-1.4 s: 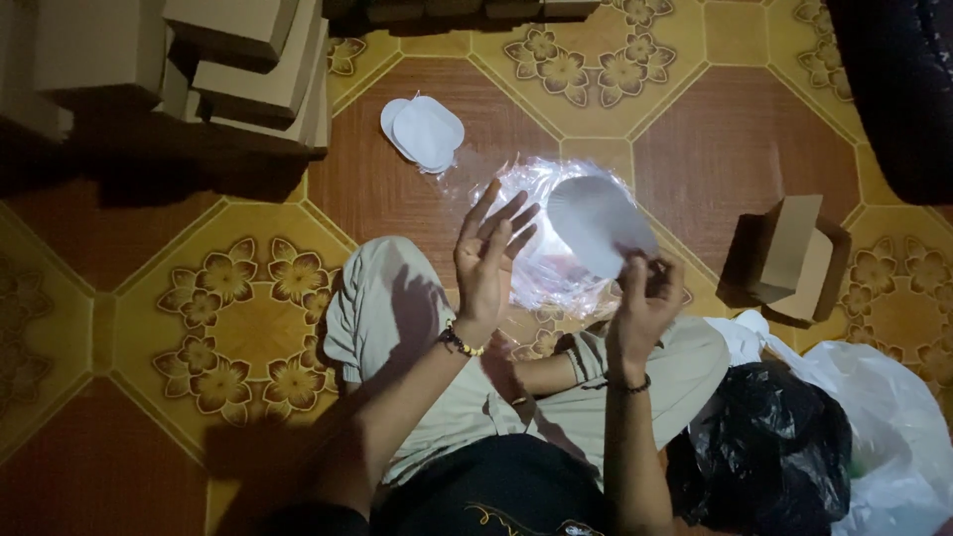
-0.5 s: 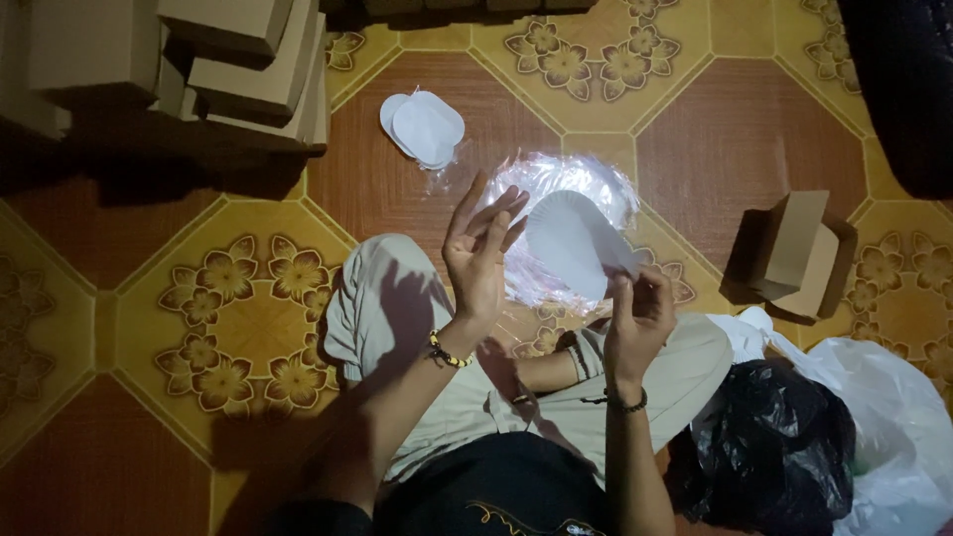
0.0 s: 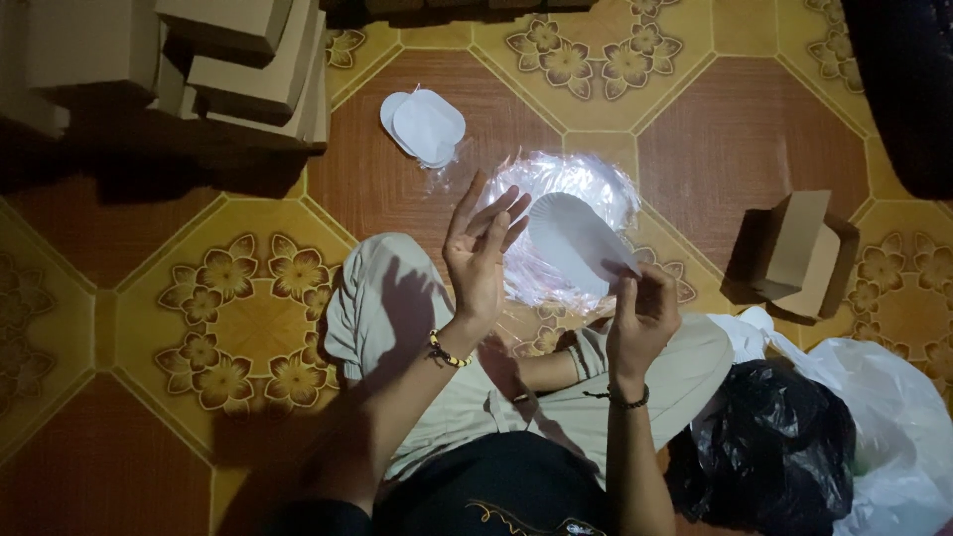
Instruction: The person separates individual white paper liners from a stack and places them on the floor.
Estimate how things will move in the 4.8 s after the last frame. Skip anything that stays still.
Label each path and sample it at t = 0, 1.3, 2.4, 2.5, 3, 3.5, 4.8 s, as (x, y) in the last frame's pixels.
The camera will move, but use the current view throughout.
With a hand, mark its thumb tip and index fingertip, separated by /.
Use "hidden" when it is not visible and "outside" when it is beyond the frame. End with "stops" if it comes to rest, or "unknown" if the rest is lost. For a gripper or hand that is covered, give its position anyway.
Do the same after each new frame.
white oval paper liner: (578, 243) (566, 246) (549, 241) (550, 241) (557, 252) (559, 241) (571, 234)
left hand: (504, 215)/(478, 174) (503, 219)/(472, 176) (538, 241)/(514, 193) (540, 242)/(517, 194) (551, 252)/(527, 192) (550, 245)/(513, 181) (547, 259)/(521, 174)
right hand: (627, 274)/(631, 262) (610, 271)/(614, 260) (583, 265)/(594, 245) (582, 263)/(593, 243) (577, 252)/(597, 232) (576, 261)/(586, 249) (585, 248)/(584, 249)

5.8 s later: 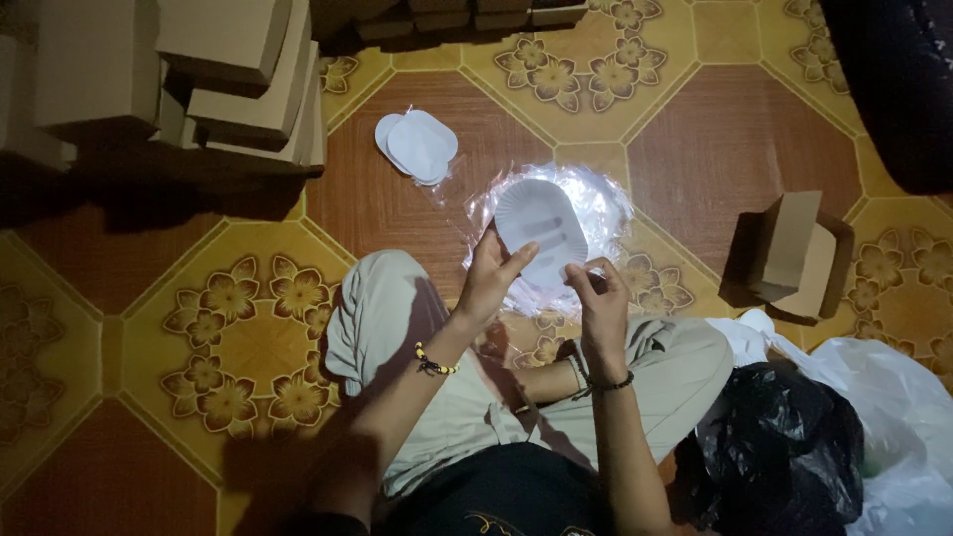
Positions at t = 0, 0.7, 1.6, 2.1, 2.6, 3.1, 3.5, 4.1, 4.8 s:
white oval paper liner: (539, 231) (536, 235) (416, 146) stops
white oval paper liner: hidden hidden hidden hidden hidden (723, 329) (791, 325) (681, 266) (631, 192)
left hand: (538, 249)/(526, 217) (541, 264)/(522, 238) (428, 171)/(387, 158) (562, 263)/(548, 219) (524, 248)/(526, 219) (525, 233)/(521, 235) (537, 238)/(541, 202) (543, 223)/(527, 171) (546, 246)/(534, 187)
right hand: (565, 266)/(570, 274) (570, 264)/(572, 263) (665, 328)/(671, 310) (721, 335)/(741, 328) (740, 355)/(761, 345) (750, 351)/(758, 353) (798, 363)/(809, 358) (647, 272)/(645, 237) (620, 220)/(636, 196)

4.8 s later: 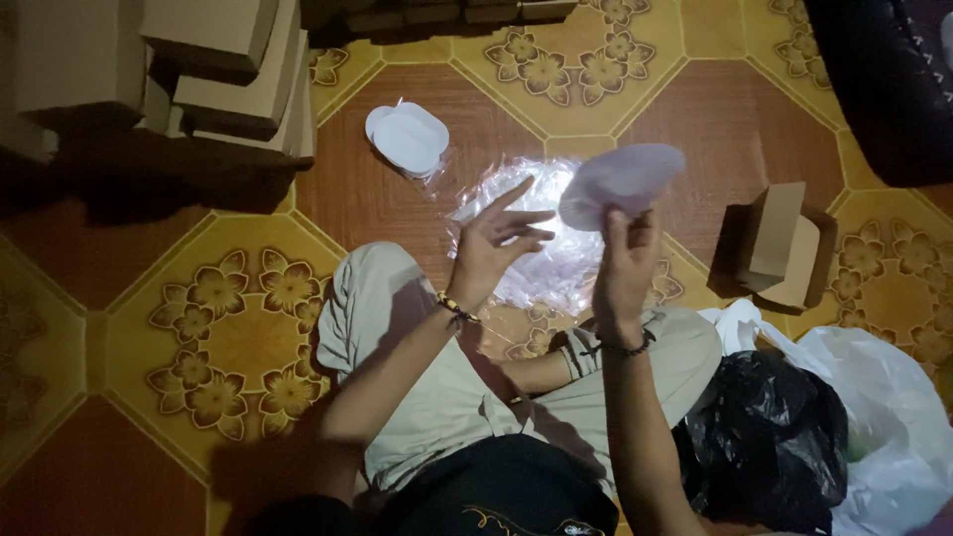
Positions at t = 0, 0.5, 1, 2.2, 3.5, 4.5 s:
white oval paper liner: (621, 185) (596, 225) (543, 280) (555, 233) (547, 243) (553, 261)
left hand: (537, 240)/(525, 181) (513, 208)/(477, 153) (515, 220)/(519, 207) (504, 236)/(527, 197) (506, 205)/(500, 156) (531, 236)/(513, 167)
right hand: (610, 213)/(625, 189) (621, 245)/(627, 235) (562, 280)/(553, 274) (566, 257)/(561, 261) (588, 259)/(592, 240) (565, 256)/(586, 217)

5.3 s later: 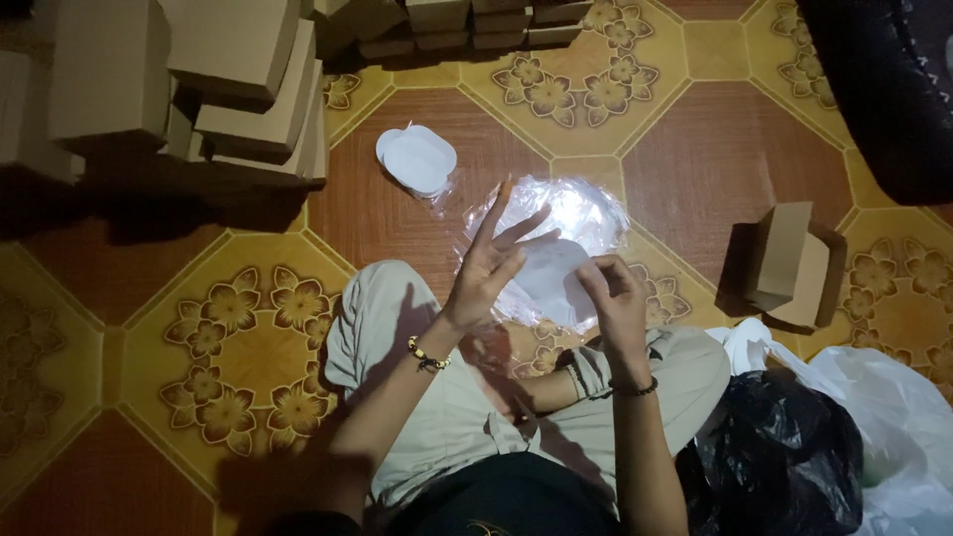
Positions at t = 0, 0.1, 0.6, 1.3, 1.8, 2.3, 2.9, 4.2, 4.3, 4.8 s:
white oval paper liner: (555, 280) (558, 277) (561, 271) (553, 272) (546, 262) (542, 258) (535, 264) (532, 249) stops
left hand: (524, 252)/(501, 181) (520, 248)/(497, 180) (525, 255)/(497, 181) (519, 251)/(495, 184) (523, 257)/(499, 191) (525, 255)/(506, 193) (508, 220)/(495, 185) (528, 273)/(500, 220) (537, 277)/(505, 219) (529, 281)/(500, 210)
right hand: (573, 272)/(579, 270) (573, 275)/(577, 268) (573, 271)/(583, 278) (565, 282)/(574, 271) (563, 276)/(581, 286) (567, 279)/(578, 285) (558, 290)/(567, 289) (564, 271)/(561, 258) (557, 272)/(559, 264) (565, 266)/(572, 250)

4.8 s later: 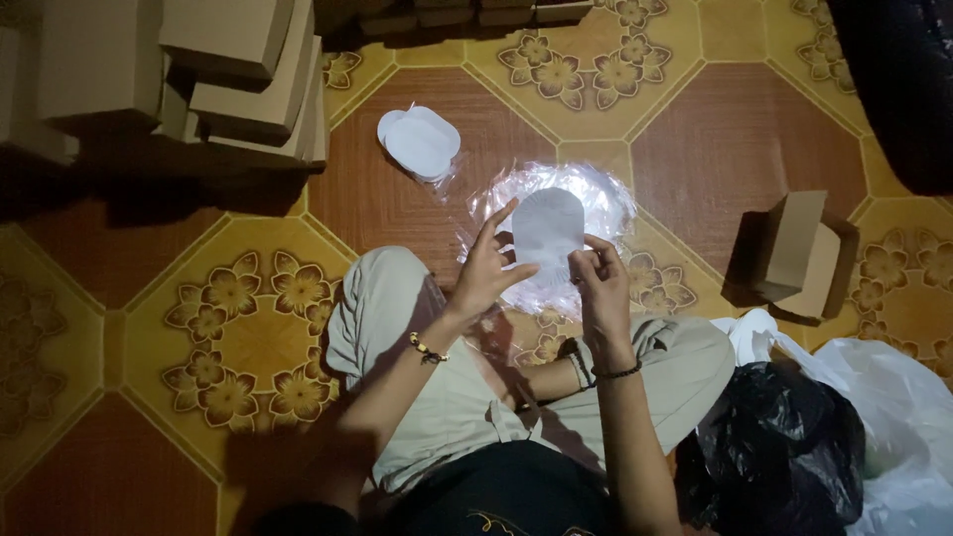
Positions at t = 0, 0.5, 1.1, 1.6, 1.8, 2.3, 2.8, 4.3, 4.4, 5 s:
white oval paper liner: (548, 235) (542, 219) (478, 186) (407, 130) (414, 139) stops
left hand: (537, 268)/(509, 195) (531, 236)/(505, 189) (476, 205)/(450, 178) (409, 147)/(381, 137) (421, 159)/(390, 145) (545, 254)/(532, 218) (524, 240)/(522, 226) (550, 225)/(538, 210) (555, 230)/(544, 204) (545, 245)/(558, 227)
right hand: (575, 253)/(582, 237) (539, 269)/(570, 231) (607, 268)/(626, 244) (753, 360)/(764, 351) (743, 362)/(757, 357) (738, 356)/(754, 352) (741, 340)/(752, 335) (727, 352)/(753, 335) (731, 354)/(756, 336) (767, 357)/(775, 360)

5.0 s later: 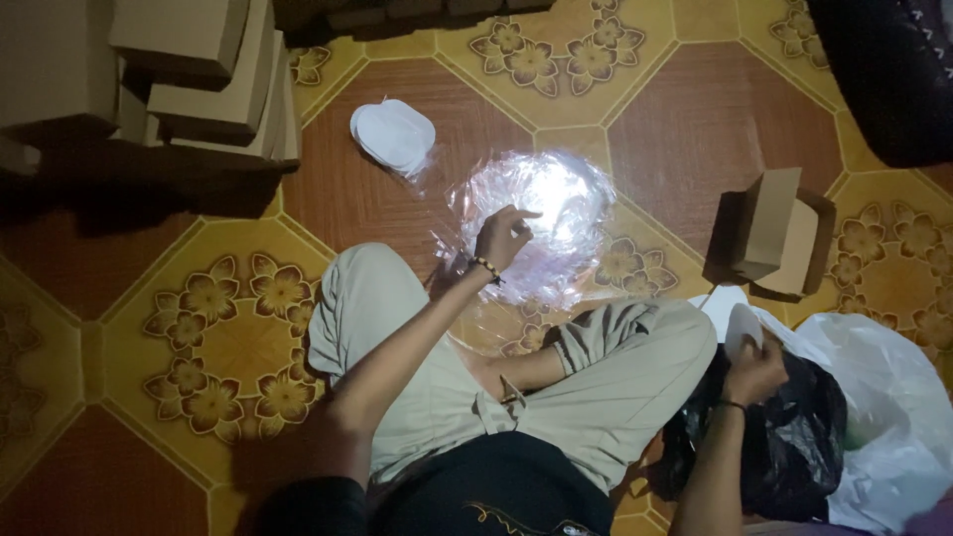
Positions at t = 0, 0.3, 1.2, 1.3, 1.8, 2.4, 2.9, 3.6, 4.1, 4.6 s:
white oval paper liner: (743, 331) (752, 333) (571, 224) (570, 222) (599, 253) (579, 261) (565, 258) (543, 249) (536, 244) (534, 248)
left hand: (527, 237)/(538, 219) (527, 223)/(535, 211) (541, 243)/(535, 187) (533, 237)/(533, 190) (512, 214)/(500, 165) (516, 217)/(503, 167) (526, 225)/(515, 174) (511, 218)/(481, 141) (518, 230)/(491, 149) (514, 228)/(491, 166)
right hand: (750, 338)/(758, 341) (765, 343)/(774, 338) (587, 217)/(592, 226) (590, 210)/(595, 213) (615, 248)/(633, 234) (597, 254)/(610, 235) (582, 251)/(593, 232) (584, 259)/(585, 253) (580, 254)/(582, 251) (575, 257)/(577, 258)

